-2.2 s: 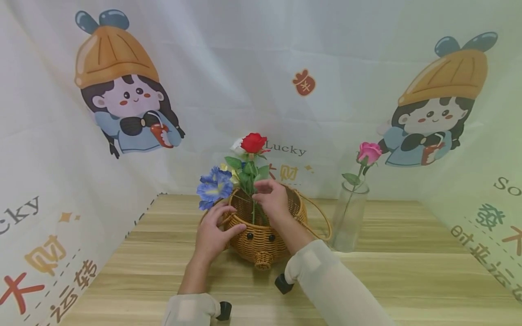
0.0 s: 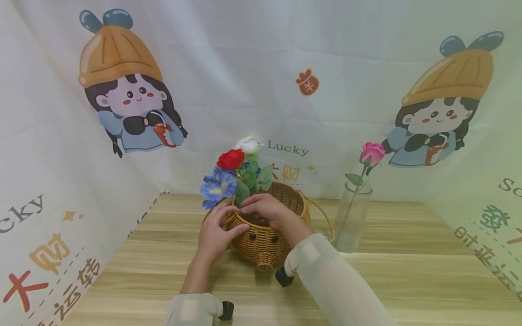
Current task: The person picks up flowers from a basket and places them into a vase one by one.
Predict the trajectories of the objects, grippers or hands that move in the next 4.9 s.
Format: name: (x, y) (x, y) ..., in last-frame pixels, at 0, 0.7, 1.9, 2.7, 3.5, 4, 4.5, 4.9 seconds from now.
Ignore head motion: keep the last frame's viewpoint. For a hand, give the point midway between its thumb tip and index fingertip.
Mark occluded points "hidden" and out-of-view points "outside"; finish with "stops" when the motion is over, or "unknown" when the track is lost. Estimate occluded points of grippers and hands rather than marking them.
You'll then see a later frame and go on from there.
red rose: (231, 160) (231, 154) (229, 147) (221, 151) (231, 139) (255, 116) (281, 94) (314, 85)
right hand: (237, 205) (241, 193) (245, 195) (246, 199) (252, 197) (265, 187) (281, 172) (298, 166)

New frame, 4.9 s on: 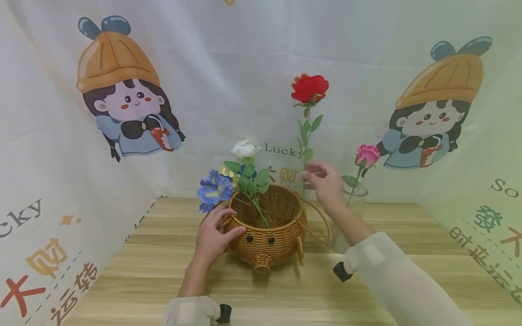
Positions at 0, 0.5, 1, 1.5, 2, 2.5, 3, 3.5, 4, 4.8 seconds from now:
red rose: (309, 89) (350, 75) (379, 70) (369, 92) (366, 101) (349, 151) (346, 156) stops
right hand: (295, 168) (322, 159) (344, 154) (345, 167) (346, 173) (347, 180) (347, 184) (342, 185) (323, 184) (287, 188)

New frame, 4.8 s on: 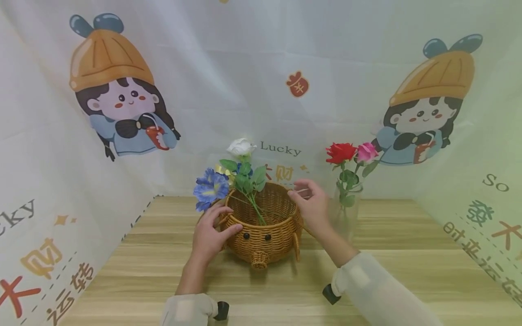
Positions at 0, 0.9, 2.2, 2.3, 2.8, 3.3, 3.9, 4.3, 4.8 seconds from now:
right hand: (283, 186) (254, 183) (245, 195) (245, 195) (244, 197) (244, 198) (252, 192) stops

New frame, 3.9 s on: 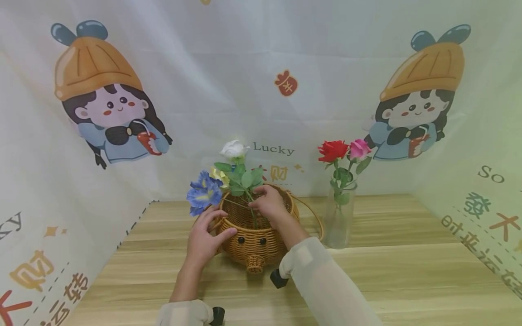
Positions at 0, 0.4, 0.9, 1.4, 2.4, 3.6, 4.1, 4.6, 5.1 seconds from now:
dark blue rose: (234, 169) (231, 168) (228, 165) (224, 163) (264, 110) (324, 77) (329, 85) (330, 106) (330, 117)
right hand: (246, 194) (248, 195) (247, 198) (245, 191) (276, 161) (329, 136) (331, 141) (331, 155) (333, 163)

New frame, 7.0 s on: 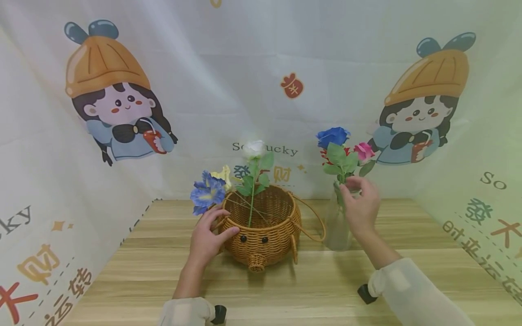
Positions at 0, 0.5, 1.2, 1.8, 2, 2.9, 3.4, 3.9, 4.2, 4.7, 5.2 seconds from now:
white rose: (254, 149) (254, 149) (254, 149) (254, 149) (254, 149) (254, 149) (255, 148) (253, 146) (255, 145) (263, 138) (260, 136)
right hand: (333, 181) (314, 187) (287, 191) (272, 182) (266, 179) (249, 184) (248, 188) (253, 184) (253, 183) (253, 187) (252, 187)

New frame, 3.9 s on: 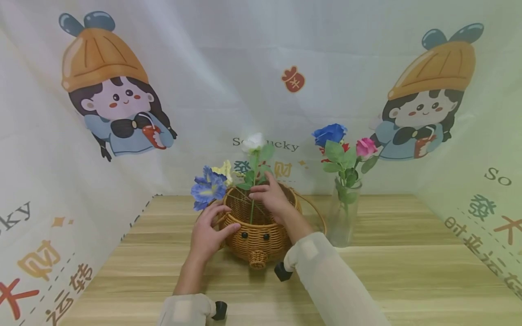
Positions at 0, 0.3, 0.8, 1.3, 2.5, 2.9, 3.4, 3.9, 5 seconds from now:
white rose: (254, 142) (256, 141) (264, 133) (261, 131) (269, 113) (291, 96) (330, 81) (374, 66) (443, 35)
right hand: (253, 180) (253, 179) (253, 183) (252, 183) (263, 176) (277, 165) (297, 156) (322, 150) (368, 128)

